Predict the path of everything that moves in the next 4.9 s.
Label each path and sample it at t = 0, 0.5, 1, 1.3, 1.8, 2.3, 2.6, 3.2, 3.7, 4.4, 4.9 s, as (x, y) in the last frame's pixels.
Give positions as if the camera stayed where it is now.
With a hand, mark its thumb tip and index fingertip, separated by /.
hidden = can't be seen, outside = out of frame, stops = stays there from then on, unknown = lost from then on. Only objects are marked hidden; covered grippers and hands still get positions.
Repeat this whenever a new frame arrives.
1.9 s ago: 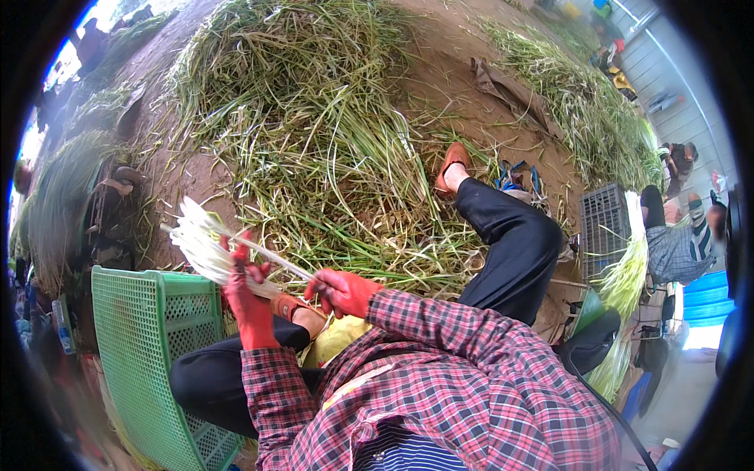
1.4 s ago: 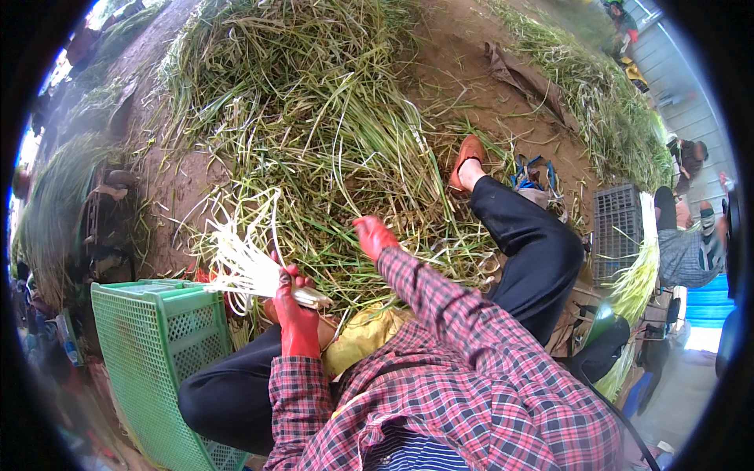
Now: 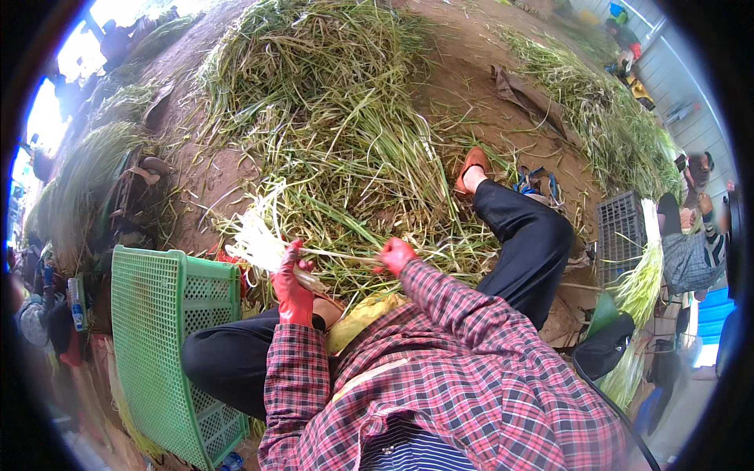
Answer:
bunch of peeled white stalks: (264, 245) (269, 241) (226, 252) (234, 249) (283, 222) (313, 216) (314, 216) (304, 217) (270, 199) (276, 208) (283, 228)
leafy green stalk: (320, 252) (304, 246) (277, 253) (283, 251) hidden hidden hidden hidden hidden hidden hidden
leafy green stalk: hidden hidden hidden hidden hidden hidden hidden hidden (356, 223) (349, 188) (311, 209)
left hand: (292, 248)/(294, 242) (295, 243)/(292, 232) (238, 245)/(228, 237) (249, 243)/(239, 234) (318, 223)/(305, 211) (366, 226)/(364, 217) (332, 221)/(356, 215) (344, 226)/(348, 219) (269, 204)/(282, 181) (303, 207)/(309, 197) (329, 232)/(324, 227)
right hand: (383, 258)/(387, 253) (317, 238)/(316, 250) (440, 255)/(444, 252) (373, 248)/(360, 245) (343, 235)/(345, 234) (373, 223)/(376, 216) (365, 225)/(369, 214) (378, 190)/(385, 159) (342, 317)/(337, 309) (362, 210)/(370, 213) (349, 246)/(355, 243)

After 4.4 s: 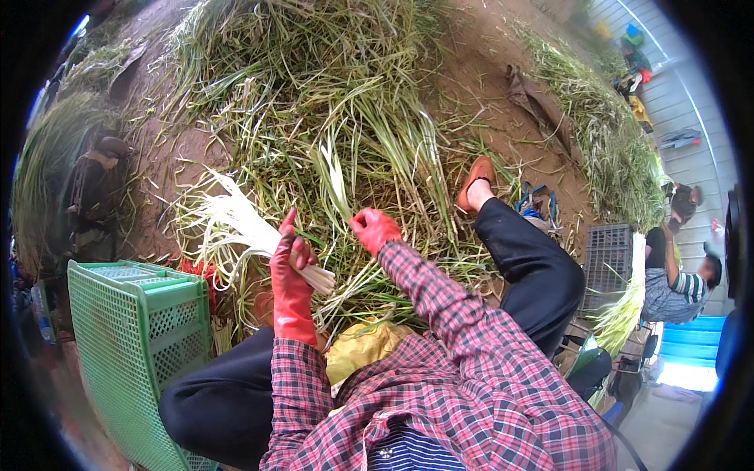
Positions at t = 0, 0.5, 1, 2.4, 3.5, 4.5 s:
bunch of peeled white stalks: (251, 228) (260, 257) (269, 278) (220, 273) (272, 278) (267, 276)
leafy green stalk: (338, 194) (296, 234) (295, 273) (299, 296) hidden hidden
leafy green stalk: hidden hidden hidden (347, 197) (306, 260) (296, 261)
left hand: (286, 232)/(292, 212) (318, 267)/(311, 255) (318, 295)/(312, 280) (246, 273)/(242, 250) (321, 286)/(311, 271) (315, 281)/(315, 272)
right hand: (352, 223)/(361, 226) (341, 280)/(347, 275) (326, 297)/(321, 298) (360, 219)/(364, 218) (345, 294)/(349, 286) (333, 279)/(328, 281)

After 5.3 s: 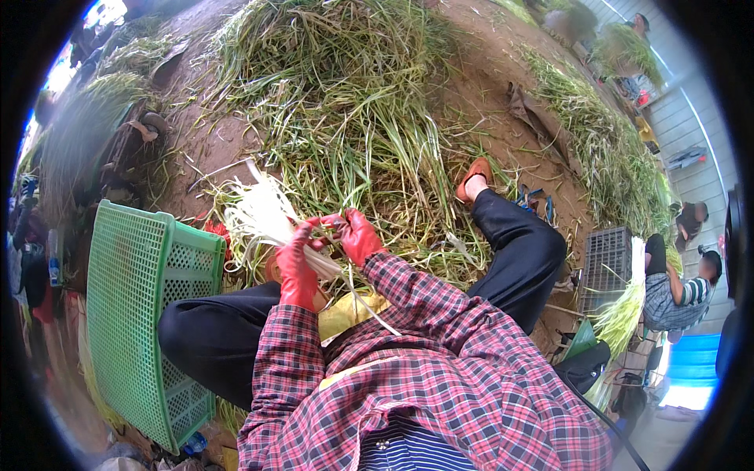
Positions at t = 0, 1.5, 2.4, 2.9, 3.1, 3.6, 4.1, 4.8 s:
bunch of peeled white stalks: (269, 220) (217, 225) (229, 219) (266, 228) (261, 217) (240, 225) (272, 230) (282, 228)
leafy green stalk: (295, 217) (287, 245) (286, 229) hidden hidden hidden hidden hidden
leafy green stalk: (351, 203) (351, 203) (351, 203) (351, 203) (363, 220) (357, 180) (305, 209) (310, 216)
left hand: (303, 223)/(298, 216) (234, 222)/(223, 198) (252, 213)/(239, 192) (291, 228)/(285, 212) (281, 216)/(277, 199) (252, 217)/(257, 199) (315, 233)/(302, 222) (322, 238)/(325, 236)
right hand: (335, 219)/(334, 221) (412, 247)/(412, 240) (351, 296)/(341, 308) (353, 211)/(341, 235) (349, 258)/(366, 260) (373, 221)/(362, 222) (350, 252)/(345, 245) (328, 224)/(322, 229)

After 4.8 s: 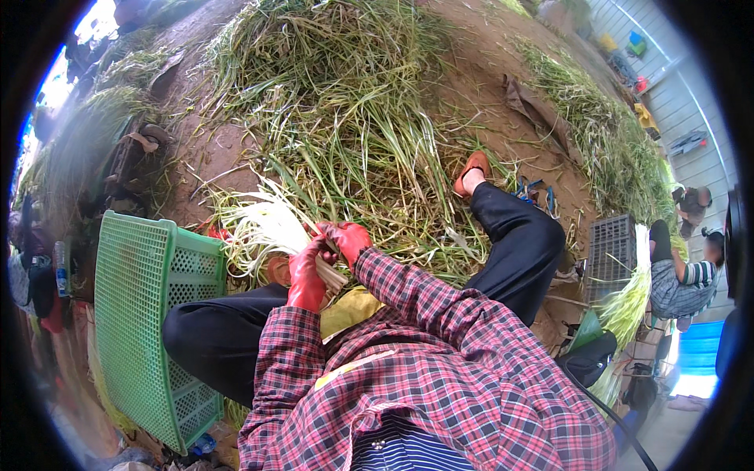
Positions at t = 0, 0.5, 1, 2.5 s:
bunch of peeled white stalks: (280, 230) (233, 226) (229, 227) (264, 210)
leafy green stalk: (300, 215) (305, 229) (309, 244) hidden
left hand: (320, 237)/(323, 236) (258, 224)/(267, 221) (248, 222)/(252, 214) (283, 213)/(284, 199)
right hand: (325, 224)/(320, 229) (388, 232)/(379, 232) (412, 246)/(410, 238) (362, 205)/(352, 206)

